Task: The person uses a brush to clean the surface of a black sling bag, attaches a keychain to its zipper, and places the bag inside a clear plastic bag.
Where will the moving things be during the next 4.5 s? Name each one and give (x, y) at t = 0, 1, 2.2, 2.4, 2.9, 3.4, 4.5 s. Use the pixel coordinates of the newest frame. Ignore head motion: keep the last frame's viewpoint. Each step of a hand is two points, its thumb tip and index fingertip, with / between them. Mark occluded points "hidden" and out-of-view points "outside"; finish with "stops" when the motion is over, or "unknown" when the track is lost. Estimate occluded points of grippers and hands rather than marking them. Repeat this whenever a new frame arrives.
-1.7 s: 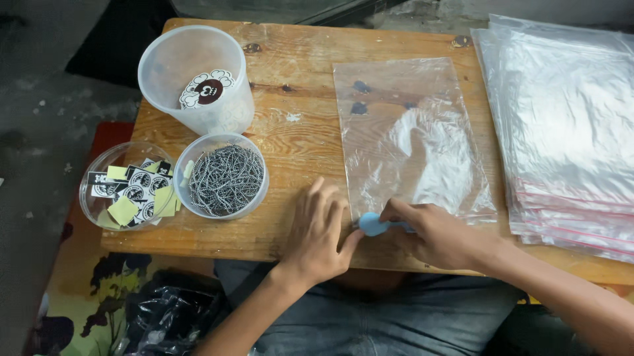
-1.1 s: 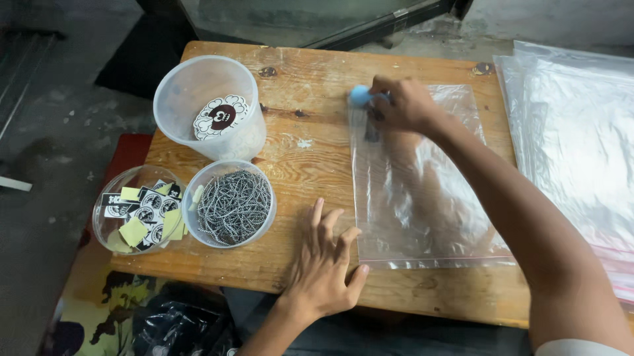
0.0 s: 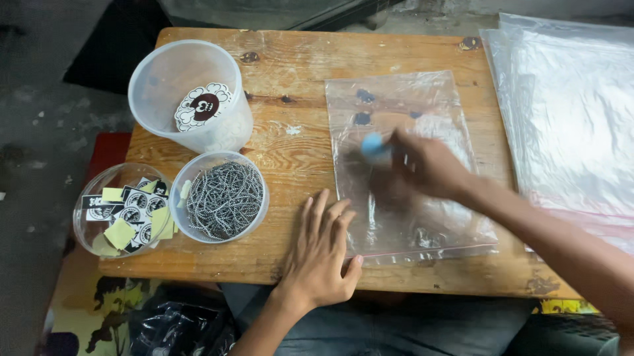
small blue brush: (383, 147) (392, 240) (511, 230) (477, 248) (399, 233) (364, 234) (626, 196)
clear plastic zip bag: (404, 166) (405, 164) (413, 178) (412, 176) (414, 181) (411, 171) (514, 172)
left hand: (362, 266)/(353, 219) (362, 265)/(358, 223) (371, 280)/(383, 239) (370, 279)/(382, 238) (357, 291)/(375, 221) (362, 268)/(348, 217) (319, 133)/(349, 159)
right hand: (404, 167)/(393, 157) (412, 263)/(393, 247) (518, 250)/(516, 247) (482, 271)/(480, 272) (410, 263)/(409, 255) (381, 254)/(372, 245) outside/(594, 188)

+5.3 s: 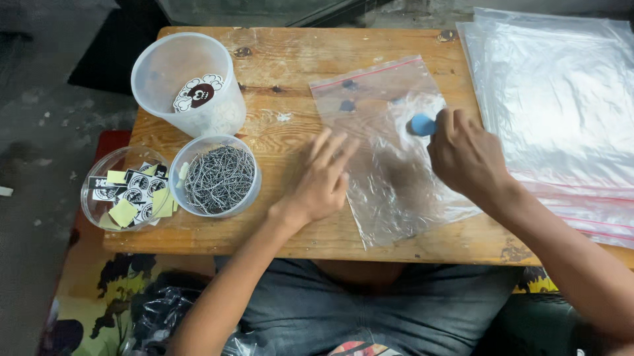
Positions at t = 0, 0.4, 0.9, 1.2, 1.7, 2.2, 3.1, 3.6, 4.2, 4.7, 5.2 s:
small blue brush: (431, 127) (370, 259) (401, 216) (391, 250) (337, 141) (367, 203) (378, 204) (391, 97) (435, 58) (444, 120) (462, 167)
clear plastic zip bag: (392, 151) (394, 145) (396, 145) (396, 145) (388, 143) (387, 138) (388, 146) (391, 149) (393, 154) (393, 150) (390, 150)
left hand: (344, 182)/(360, 145) (349, 186)/(359, 156) (348, 185)/(359, 155) (354, 188)/(357, 150) (363, 236)/(332, 172) (359, 236)/(336, 174) (356, 243)/(356, 184) (355, 240)/(360, 191) (353, 241)/(361, 197) stops
right hand: (440, 146)/(447, 134) (385, 264)/(373, 265) (423, 234)/(403, 225) (409, 260)/(395, 258) (347, 150)/(347, 148) (388, 215)/(373, 209) (397, 220)/(382, 214) (405, 110)/(403, 108) (445, 73)/(438, 67) (456, 134)/(448, 136) (464, 186)/(463, 181)

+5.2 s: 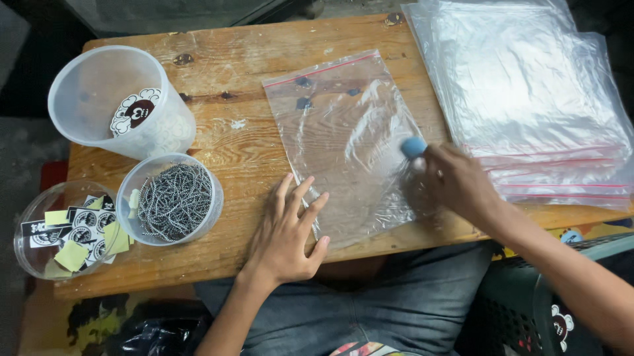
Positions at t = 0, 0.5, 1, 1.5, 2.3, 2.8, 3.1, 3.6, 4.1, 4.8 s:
small blue brush: (423, 152) (456, 190) (486, 212) (486, 137) (480, 105) (525, 116) stops
clear plastic zip bag: (349, 146) (351, 150) (351, 148) (371, 102) (354, 140) (359, 130) (349, 135) stops
black sling bag with skull tag: (583, 329) (583, 329) (583, 329) (583, 329) (583, 329) (583, 329) (583, 329) (583, 329) (583, 329) outside
left hand: (325, 247)/(327, 202) (327, 248)/(329, 203) (329, 231)/(333, 211) (249, 104)/(268, 129) (344, 219)/(342, 192) (368, 218)/(360, 220) (368, 215)/(359, 216) (313, 222)/(312, 201) (465, 268)/(453, 248) (541, 317)/(540, 302)
right hand: (427, 172)/(426, 167) (460, 207)/(459, 205) (487, 228)/(486, 211) (464, 187)/(488, 156) (475, 129)/(487, 113) (473, 165)/(482, 146) (399, 208)/(405, 201) (435, 190)/(432, 179) (558, 275)/(565, 266) outside

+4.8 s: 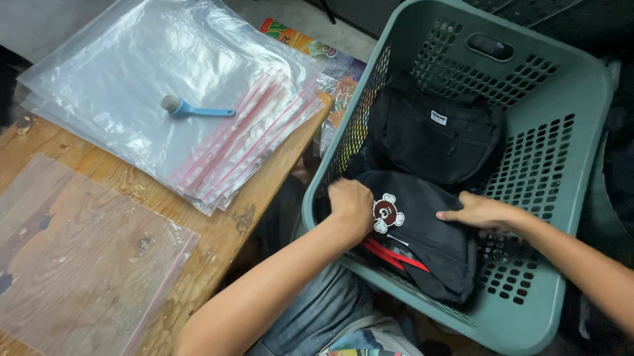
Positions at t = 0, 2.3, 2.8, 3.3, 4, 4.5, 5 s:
clear plastic zip bag: (79, 262) (66, 255) (60, 282) (72, 279) (74, 280) (85, 267) (110, 242)
black sling bag with skull tag: (418, 233) hidden hidden (213, 248) outside (70, 317) (108, 274)
left hand: (364, 218)/(360, 204) (107, 328)/(107, 329) (112, 323)/(106, 318) (177, 306)/(146, 237) (172, 328)/(147, 259) outside/(58, 349) outside

